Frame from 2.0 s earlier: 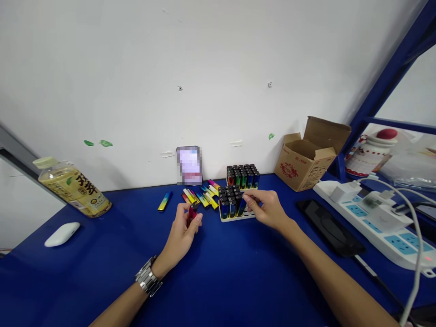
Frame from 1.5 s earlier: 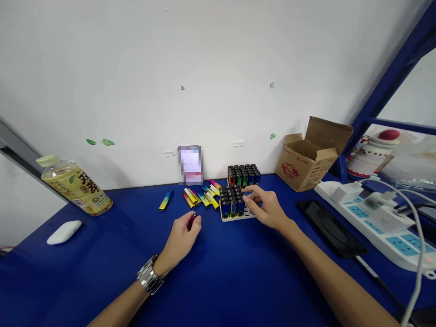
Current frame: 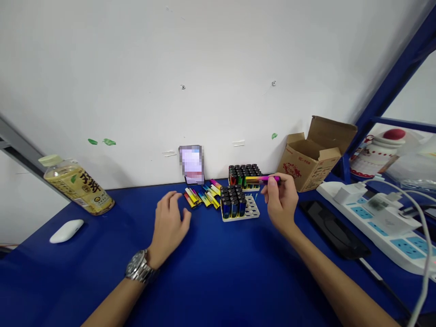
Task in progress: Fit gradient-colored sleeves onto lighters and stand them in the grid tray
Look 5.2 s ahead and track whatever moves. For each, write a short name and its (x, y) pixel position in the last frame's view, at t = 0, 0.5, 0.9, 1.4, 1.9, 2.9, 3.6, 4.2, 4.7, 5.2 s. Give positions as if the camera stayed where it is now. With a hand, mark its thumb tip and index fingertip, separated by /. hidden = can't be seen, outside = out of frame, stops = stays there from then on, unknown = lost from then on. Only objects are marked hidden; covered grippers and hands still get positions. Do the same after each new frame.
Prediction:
white grid tray of lighters: (239, 209) (239, 209) (239, 209) (240, 209) (231, 214) stops
pink-yellow gradient lighter: (263, 179) (248, 190) (244, 192) (244, 193) (236, 197) (235, 198) (235, 198) (235, 198) (235, 198) hidden
blue-yellow gradient lighter: (174, 203) (181, 207) (184, 204) (189, 213) (177, 209) (194, 220) (195, 221) (195, 219) (193, 221) (191, 221)
red-yellow gradient lighter: (189, 201) (189, 201) (189, 201) (185, 198) (180, 196) (256, 198) (256, 198) (244, 191) (241, 195) (239, 198)
left hand: (184, 209)/(183, 194) (177, 213)/(178, 212) (185, 205)/(185, 201) (188, 213)/(184, 213) (181, 204)/(178, 199) (207, 212)/(201, 221) (208, 214)/(203, 221) (207, 214)/(199, 215) (202, 214)/(192, 230) (200, 216)/(191, 229)
right hand: (271, 181)/(268, 180) (247, 192)/(242, 189) (246, 196)/(240, 194) (245, 199)/(239, 197) (241, 198)/(234, 187) (255, 184)/(255, 205) (257, 191)/(256, 203) (247, 188)/(242, 191) (238, 198)/(236, 194) (238, 199)/(235, 198)

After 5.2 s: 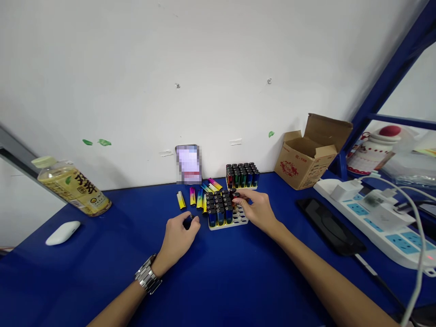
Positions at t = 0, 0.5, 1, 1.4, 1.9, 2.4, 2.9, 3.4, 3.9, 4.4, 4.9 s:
blue-yellow gradient lighter: (187, 221) (184, 218) (198, 231) (222, 218) (238, 201) stops
white-yellow gradient lighter: (181, 201) (181, 201) (181, 201) (181, 201) (183, 211) (184, 202) (187, 203) (190, 204) (194, 205) (188, 204) (186, 202)
pink-yellow gradient lighter: (193, 197) (193, 197) (193, 197) (193, 197) (193, 197) (193, 197) (183, 204) (190, 199) (260, 192) (254, 194) (249, 194)
left hand: (197, 216)/(189, 228) (193, 212)/(185, 226) (209, 227)/(198, 237) (204, 228)/(200, 216) (188, 210)/(185, 202) (186, 209)/(193, 194) (181, 211)/(178, 202) (193, 210)/(194, 207) (193, 213)/(195, 202) (191, 207)/(193, 206) (188, 204)/(190, 207)
right hand: (235, 198)/(233, 196) (237, 198)/(238, 191) (222, 226)/(223, 214) (232, 215)/(228, 212) (237, 203)/(235, 204) (236, 206)/(234, 193) (237, 205)/(234, 191) (227, 212)/(224, 204) (251, 192)/(246, 195) (255, 184)/(255, 201) (249, 185)/(246, 197)

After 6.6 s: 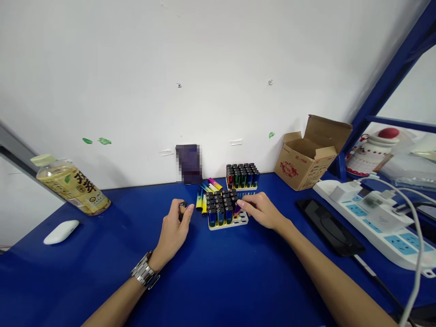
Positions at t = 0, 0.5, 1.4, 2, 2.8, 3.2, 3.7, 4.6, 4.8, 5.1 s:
white grid tray of lighters: (227, 213) (227, 213) (227, 213) (227, 213) (227, 213) (227, 213) (227, 213) (218, 216) stops
white-yellow gradient lighter: (183, 209) (183, 217) (187, 217) (252, 199) (242, 209) (237, 212) (229, 217) stops
blue-yellow gradient lighter: (199, 199) (199, 199) (199, 199) (199, 199) (199, 199) (199, 199) (193, 195) (172, 186) (203, 217) (191, 214)
white-yellow gradient lighter: (204, 204) (204, 204) (204, 204) (204, 204) (204, 204) (204, 204) (204, 204) (186, 189) (220, 218) (256, 194)
left hand: (193, 206)/(188, 210) (190, 214)/(180, 224) (196, 215)/(188, 220) (191, 196)/(187, 192) (178, 162)/(173, 160) (188, 175)/(183, 175) (192, 199)/(192, 198) (191, 184)/(187, 193) (227, 219)/(218, 227) (212, 207)/(213, 199)
right hand: (238, 201)/(245, 216) (237, 201)/(247, 217) (233, 211)/(240, 216) (251, 195)/(252, 201) (235, 212)/(241, 212) (234, 215)/(240, 205) (243, 207)/(239, 208) (235, 199)/(229, 200) (231, 209)/(221, 201) (257, 187)/(248, 190)

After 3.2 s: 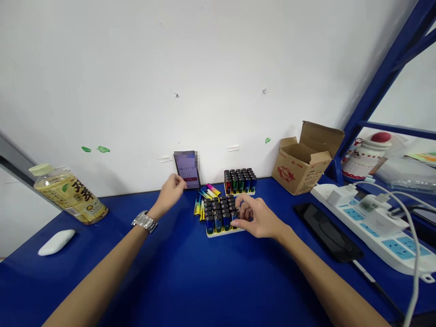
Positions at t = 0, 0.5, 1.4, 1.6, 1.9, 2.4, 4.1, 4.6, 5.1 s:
white grid tray of lighters: (224, 221) (224, 221) (216, 223) stops
white-yellow gradient lighter: (235, 219) (227, 224) stops
blue-yellow gradient lighter: (197, 207) (191, 202) (170, 195) (201, 226) (189, 223) (174, 215) hidden (182, 218) (179, 219)
white-yellow gradient lighter: (202, 212) (202, 212) (184, 197) (218, 226) (254, 201) (248, 204) (232, 202) (232, 206) (232, 206)
left hand: (186, 181)/(181, 181) (190, 206)/(190, 204) (189, 192)/(185, 200) (224, 227)/(216, 235) (210, 215)/(211, 206) (177, 202)/(180, 213) unknown
right hand: (232, 222)/(238, 211) (242, 213)/(237, 215) (233, 205)/(227, 206) (229, 216)/(218, 208) (253, 194)/(246, 197) (248, 193)/(251, 209) (229, 202)/(225, 205) (232, 200)/(225, 205) (232, 200)/(223, 201)

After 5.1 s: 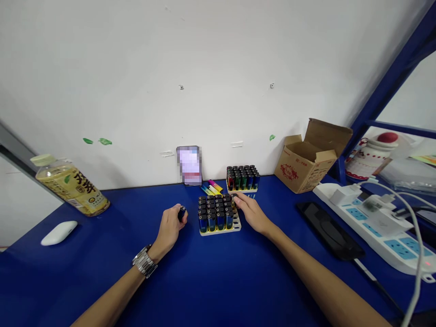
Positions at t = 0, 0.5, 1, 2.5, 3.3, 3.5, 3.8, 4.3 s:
white grid tray of lighters: (219, 219) (219, 219) (219, 219) (182, 222) (204, 197) stops
blue-yellow gradient lighter: (181, 213) (198, 215) (227, 212) (219, 187) stops
blue-yellow gradient lighter: (207, 192) (207, 192) (207, 192) hidden (231, 201) (231, 198) (226, 194) (226, 194)
white-yellow gradient lighter: (213, 191) (213, 191) (213, 191) hidden (239, 202) (240, 196) (232, 194) (229, 200)
pink-yellow gradient lighter: (216, 186) (216, 186) (216, 186) (208, 178) (228, 187) (225, 183) stops
left hand: (179, 201)/(182, 221) (193, 220)/(200, 201) (207, 233)/(207, 210) (173, 243)/(182, 207) (201, 212)/(198, 188) stops
right hand: (235, 196)/(225, 197) (223, 229)/(224, 226) (242, 209)/(235, 208) (204, 192)/(206, 183) (236, 206)/(237, 204) (241, 202)/(242, 200) (229, 199)/(231, 200) (226, 206)/(234, 217)

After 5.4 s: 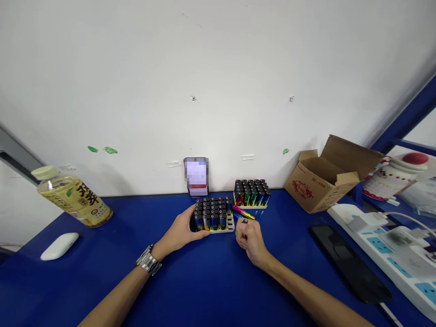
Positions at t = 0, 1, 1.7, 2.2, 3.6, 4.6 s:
blue-yellow gradient lighter: (238, 215) hidden (244, 233) (255, 210) (245, 218) (240, 209)
white-yellow gradient lighter: (245, 223) (233, 210) (230, 213) stops
right hand: (238, 222)/(242, 234) (235, 211)/(233, 214) (251, 234)/(245, 228) (247, 209)/(249, 216) (248, 209)/(241, 210) (244, 213)/(237, 210)

